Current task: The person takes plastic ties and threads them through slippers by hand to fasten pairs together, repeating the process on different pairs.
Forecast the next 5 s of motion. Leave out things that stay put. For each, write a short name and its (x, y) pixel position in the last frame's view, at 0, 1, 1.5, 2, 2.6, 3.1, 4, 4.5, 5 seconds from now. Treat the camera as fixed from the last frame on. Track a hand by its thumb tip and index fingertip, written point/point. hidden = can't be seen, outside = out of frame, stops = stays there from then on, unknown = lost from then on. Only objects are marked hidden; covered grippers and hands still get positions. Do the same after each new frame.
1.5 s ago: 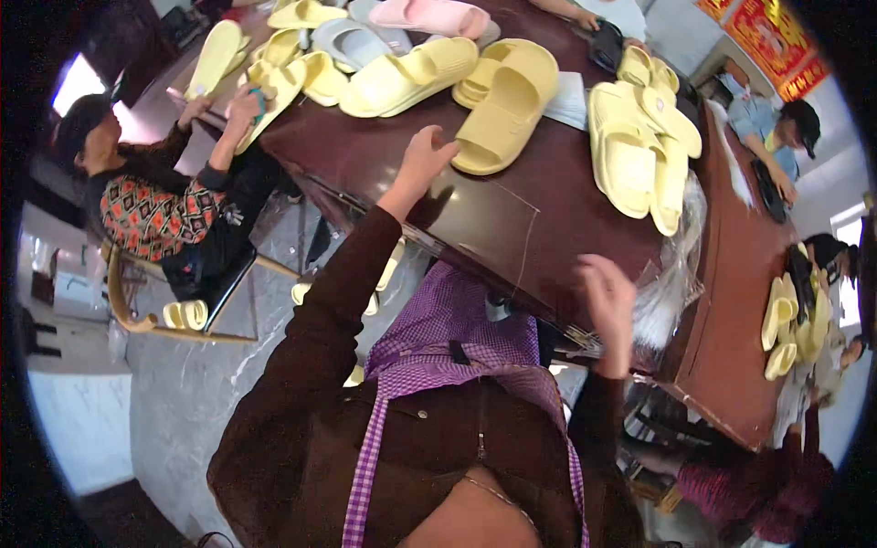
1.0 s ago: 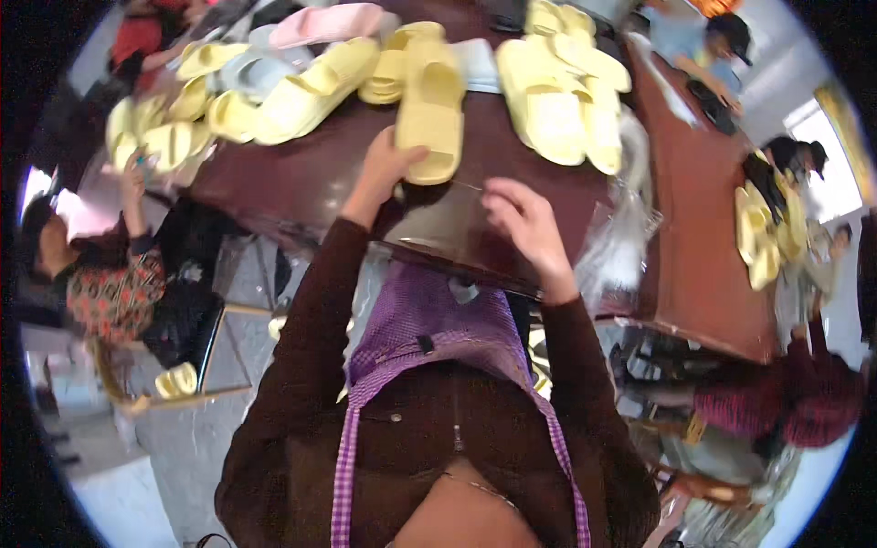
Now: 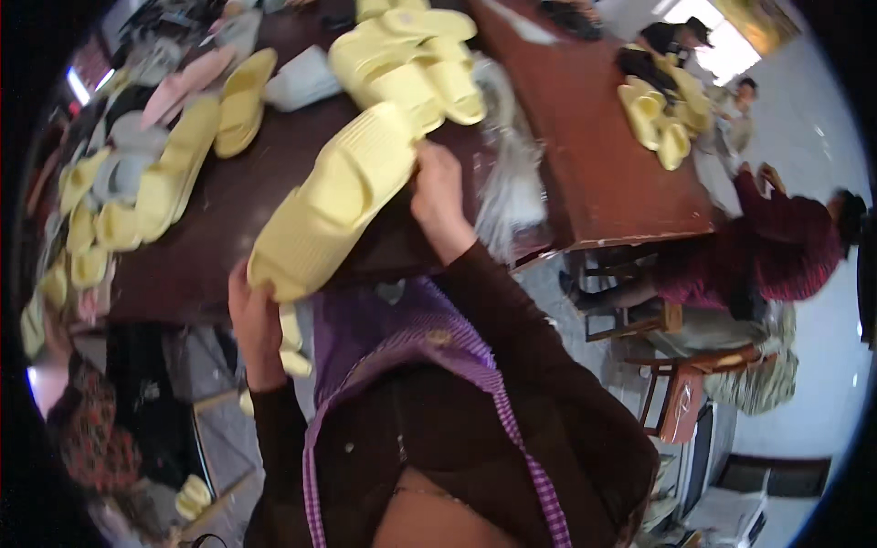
yellow slipper: (307, 236) (271, 207) stops
yellow slipper: (362, 167) (356, 184) (356, 184) (356, 184) (356, 184) (356, 184) (356, 184) (359, 196) (362, 197)
thin clear plastic tie: hidden hidden (510, 272) (644, 318) (576, 256) (381, 247) (348, 165) (351, 156) (348, 146)
left hand: (265, 284)/(251, 255) (451, 278)/(444, 261) (497, 257)/(510, 242) (500, 228)/(511, 210) (522, 254)/(531, 237) (320, 295)/(313, 287) (338, 225)/(335, 236) (342, 207)/(338, 212) (341, 201)/(339, 202)
right hand: (420, 148)/(410, 151) (526, 190)/(523, 181) (508, 286)/(504, 292) (669, 366)/(662, 362) (595, 285)/(594, 294) (481, 211)/(489, 211) (367, 122)/(364, 114) (350, 132)/(354, 127) (356, 131)/(357, 121)

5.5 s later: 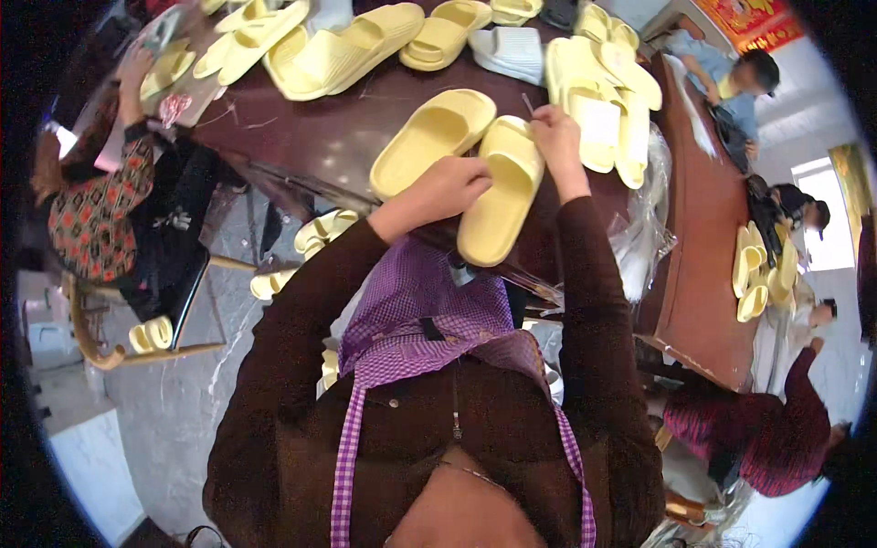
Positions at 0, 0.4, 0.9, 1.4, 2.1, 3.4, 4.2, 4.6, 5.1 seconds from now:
yellow slipper: (430, 137) (430, 137) (430, 137) (435, 143) (438, 151) (438, 148) (442, 156) (441, 137) (441, 137)
yellow slipper: (502, 189) (490, 190) (490, 192) (491, 195) (482, 204) (476, 195) stops
thin clear plastic tie: (528, 107) (520, 102) (513, 103) (503, 91) (473, 97) (484, 97) (466, 85) (500, 95) (482, 73)
left hand: (485, 179)/(480, 179) (463, 190)/(460, 185) (433, 149)/(432, 147) (455, 143)/(453, 139) (454, 153)/(459, 148) (454, 151)/(455, 144) (460, 155)/(462, 152) (451, 116)/(458, 103) (475, 80)/(477, 86)
right hand: (535, 120)/(535, 113) (523, 119)/(525, 114) (520, 121)/(521, 114) (509, 105)/(511, 101) (483, 112)/(481, 110) (490, 112)/(489, 109) (470, 100)/(469, 94) (501, 76)/(504, 71) (491, 70)/(491, 68)

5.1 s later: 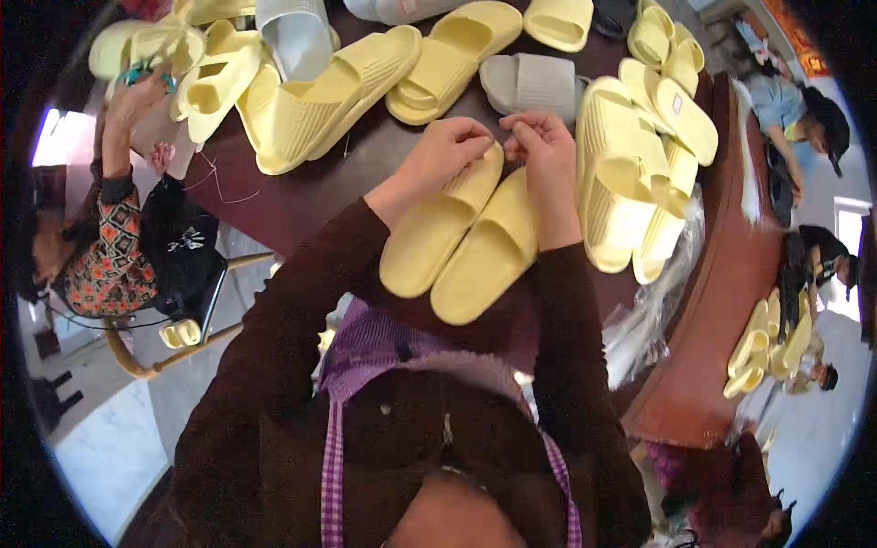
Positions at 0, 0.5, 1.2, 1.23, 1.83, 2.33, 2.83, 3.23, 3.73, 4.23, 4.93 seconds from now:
yellow slipper: (491, 247) (491, 247) (501, 268) (501, 268) (500, 269) (499, 268) (500, 273) (507, 263) stops
thin clear plastic tie: (499, 133) (516, 157) (503, 175) (503, 175) (503, 175) (500, 166) (498, 176) (496, 165) (493, 167) (486, 177) (491, 178)
left hand: (488, 146)/(491, 147) (488, 163)/(495, 168) (495, 163)/(497, 176) (494, 163)/(495, 177) (492, 158)/(495, 172) (497, 155)/(503, 165) (491, 169)/(496, 185) (485, 150)/(490, 165) (490, 158)/(485, 165) (484, 159)/(481, 170) (483, 177)/(479, 180)
right hand: (511, 129)/(511, 125) (521, 168)/(521, 160) (517, 183)/(516, 175) (516, 182)/(516, 175) (515, 183)/(516, 177) (513, 178)/(514, 175) (507, 175)/(506, 177) (508, 163)/(507, 166) (501, 164)/(502, 170) (494, 178)/(494, 184) (495, 181)/(493, 187)

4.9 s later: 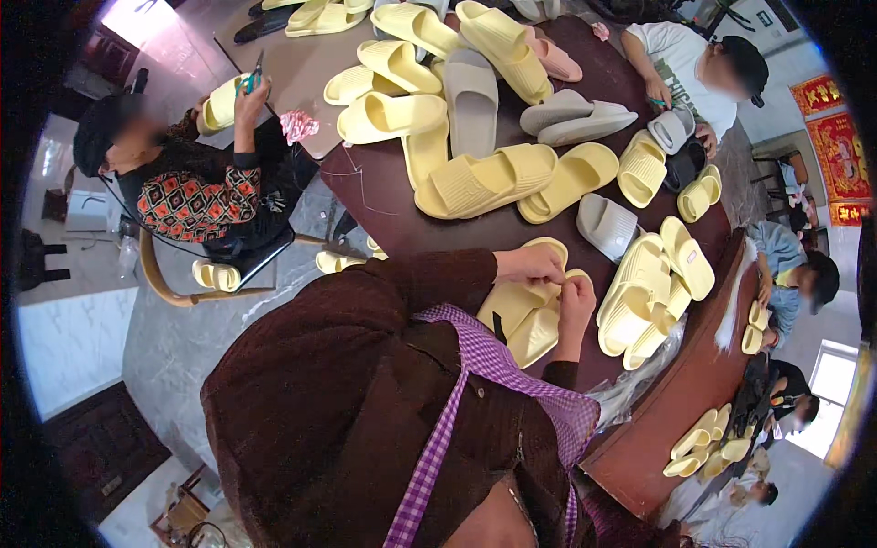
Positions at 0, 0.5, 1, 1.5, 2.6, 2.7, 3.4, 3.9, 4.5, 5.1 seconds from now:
yellow slipper: (521, 292) (518, 288) (518, 288) (509, 316) (699, 388) hidden hidden hidden hidden hidden
yellow slipper: (541, 329) (546, 318) (545, 320) (578, 328) (664, 456) (699, 484) hidden hidden hidden hidden
nested pair of grey slippers: (470, 103) (472, 82) (543, 150) (609, 236) (663, 418) (707, 444) stops
left hand: (564, 280)/(559, 280) (501, 123)/(508, 92) (517, 130)/(536, 92) (591, 212)/(627, 162) (670, 409)/(698, 430) (702, 437)/(733, 449) (645, 358)/(704, 292) unknown
right hand: (566, 281)/(563, 284) (574, 304)/(588, 294) (547, 318)/(577, 304) (596, 337)/(611, 319) (676, 458)/(672, 432) (704, 485)/(710, 472) (704, 476)/(690, 444) outside unknown

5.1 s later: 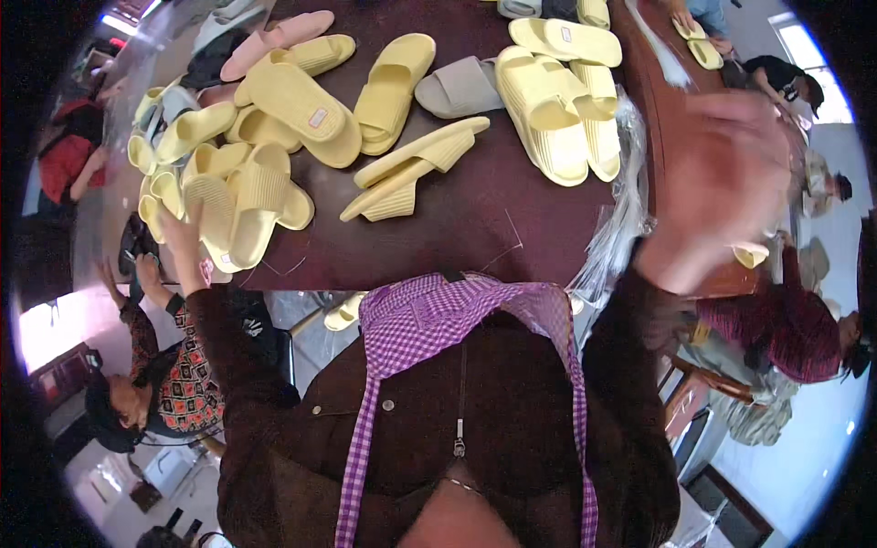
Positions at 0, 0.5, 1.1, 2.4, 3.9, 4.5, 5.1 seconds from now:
nested pair of yellow slippers: (414, 169) (411, 161) (567, 143) (469, 206) (726, 192) stops
yellow slipper: (258, 203) (321, 187) (460, 150) (439, 128) (514, 184) (501, 179) (501, 179)
yellow slipper: (217, 219) (319, 236) (459, 227) (540, 216) (462, 217) (450, 190) (443, 187)
left hand: (197, 202)/(163, 196) (302, 211)/(278, 200) (458, 183)/(446, 156) (426, 234)/(412, 208) (443, 208)/(440, 196) (498, 183)/(502, 160) (537, 263)/(536, 252)
right hand: (756, 144)/(729, 108) (448, 149)/(457, 130) (602, 143)/(607, 129) (475, 159)/(487, 137) (509, 204)/(512, 206) (599, 307)/(598, 307) (547, 255)/(540, 260)

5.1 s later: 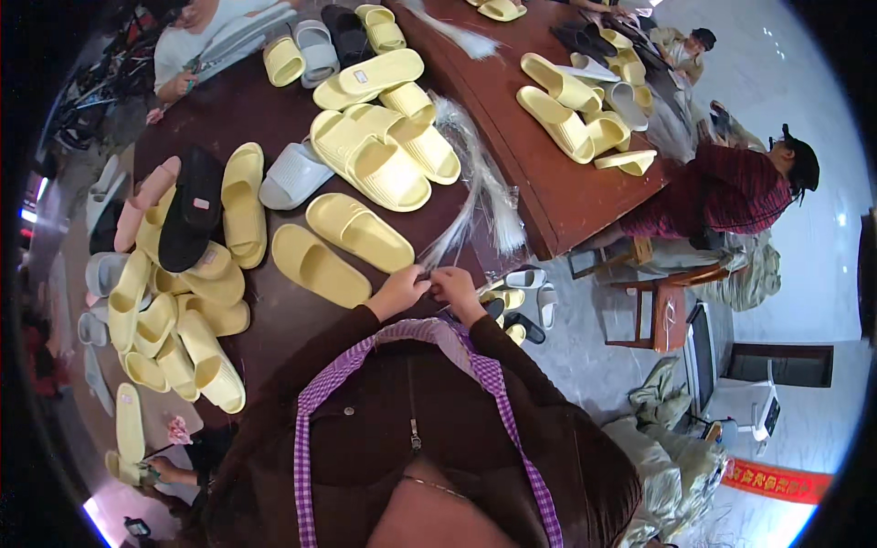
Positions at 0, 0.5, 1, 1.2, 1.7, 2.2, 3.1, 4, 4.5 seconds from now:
thin clear plastic tie: (429, 274) (431, 275) (448, 292) (450, 293) (457, 300) (388, 281) (361, 298) (397, 274) (390, 284)
left hand: (428, 284)/(424, 276) (428, 282)/(425, 281) (438, 276)/(429, 271) (449, 277)/(438, 273) (432, 276)/(428, 275) (334, 323)/(331, 329) (337, 290)/(347, 281) (381, 273)/(394, 271) (345, 310)/(345, 303)
right hand: (436, 273)/(433, 280) (437, 275)/(437, 278) (460, 284)/(457, 289) (458, 286)/(457, 289) (473, 273)/(476, 267) (473, 231)/(471, 221) (399, 281)/(384, 274) (375, 229)/(371, 232) (429, 224)/(427, 227)

